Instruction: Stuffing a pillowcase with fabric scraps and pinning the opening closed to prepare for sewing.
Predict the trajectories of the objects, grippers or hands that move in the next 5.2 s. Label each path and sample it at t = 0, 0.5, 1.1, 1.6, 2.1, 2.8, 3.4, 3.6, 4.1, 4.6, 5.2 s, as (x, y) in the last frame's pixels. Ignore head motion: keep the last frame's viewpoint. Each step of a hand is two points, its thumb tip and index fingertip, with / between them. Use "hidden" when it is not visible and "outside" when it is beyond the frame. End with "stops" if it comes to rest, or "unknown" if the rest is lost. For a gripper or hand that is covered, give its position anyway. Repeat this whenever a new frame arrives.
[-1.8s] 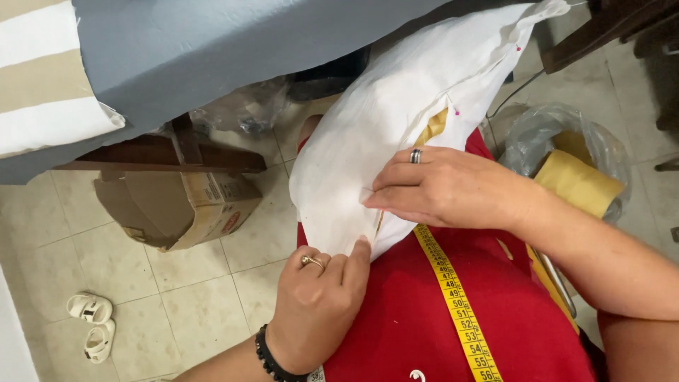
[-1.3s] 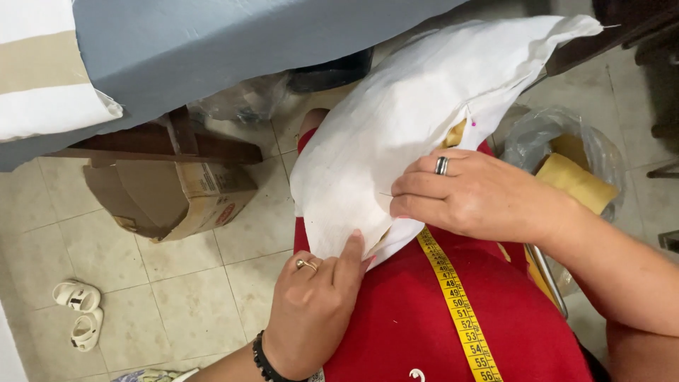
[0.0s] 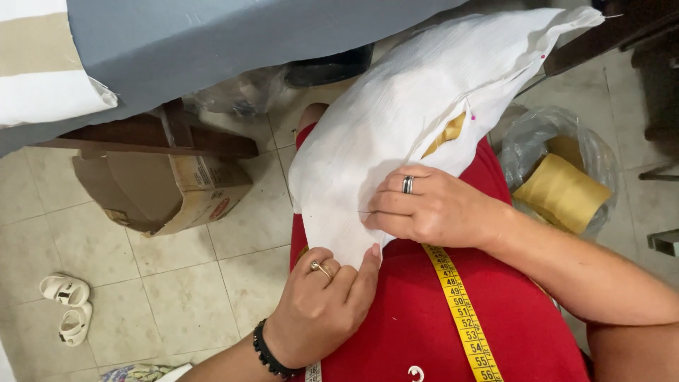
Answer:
white stuffed pillowcase: (414, 127) (411, 126) (410, 127) (408, 129) (411, 131) (407, 130) (414, 128) (408, 131) (358, 136) (339, 144) (376, 155)
left hand: (353, 258)/(376, 248) (377, 237)/(360, 223) (337, 224)/(351, 225) (347, 229)/(348, 236) (364, 233)/(364, 245) (360, 225)/(366, 228) (354, 241)/(368, 231) (355, 248)/(361, 233) (310, 235)/(311, 214) (310, 232)/(303, 207) (305, 256)/(321, 256)
right hand: (368, 210)/(368, 214) (374, 226)/(380, 216) (420, 251)/(403, 239) (375, 241)/(372, 236) (378, 235)/(393, 243) (375, 233)/(375, 227) (382, 236)/(379, 196) (374, 229)/(374, 214) (356, 186)/(361, 176) (346, 185)/(348, 171) (509, 66)/(506, 12)

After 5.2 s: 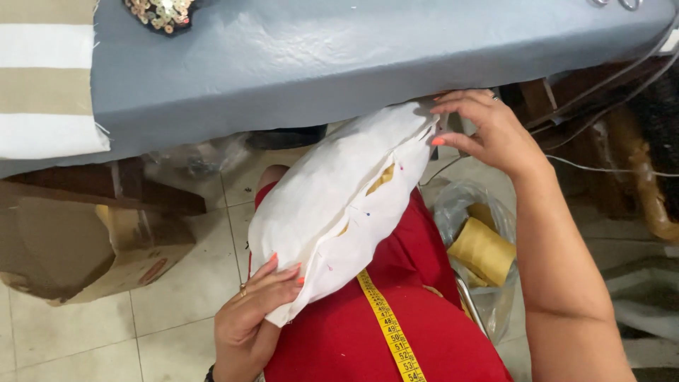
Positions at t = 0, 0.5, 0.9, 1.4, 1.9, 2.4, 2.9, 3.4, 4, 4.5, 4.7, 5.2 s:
white stuffed pillowcase: (345, 204) (365, 214) (367, 224) (349, 220) (370, 224) (364, 219) (362, 214) (359, 211) (353, 212) stops
left hand: (279, 296)/(297, 293) (219, 281)/(227, 276) (219, 261)/(220, 246) (389, 244)/(387, 200) (488, 235)/(485, 234) (478, 232)/(482, 230) (477, 230)/(481, 237) (482, 222)/(484, 216) (466, 225)/(471, 217) (462, 225)/(472, 212) (459, 225)/(470, 212) (456, 226)/(468, 209)
right hand: (437, 145)/(432, 111) (521, 151)/(513, 155) (522, 182)/(522, 182) (512, 215)/(509, 213) (526, 234)/(537, 229) (507, 243)/(512, 243) (473, 256)/(473, 249) (469, 243)/(473, 243) (467, 240)/(476, 246) (464, 242)/(470, 246) (466, 239)/(470, 244) (463, 236)/(466, 241)

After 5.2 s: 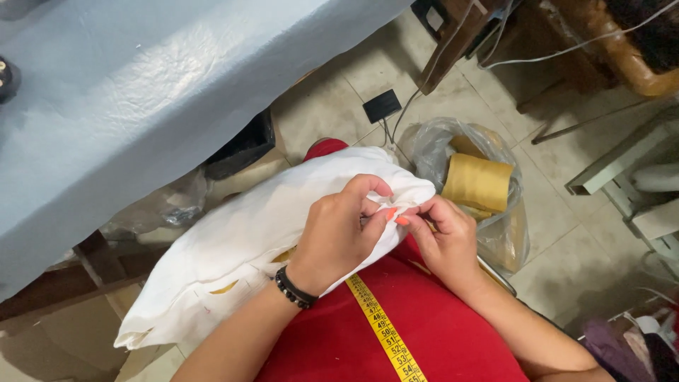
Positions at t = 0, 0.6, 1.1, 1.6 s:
left hand: (383, 214)/(386, 194) (386, 211)/(388, 185) (387, 213)/(388, 186) (388, 229)/(389, 194)
right hand: (402, 215)/(410, 218) (408, 214)/(419, 209) (409, 217)/(422, 213) (419, 200)/(419, 188)

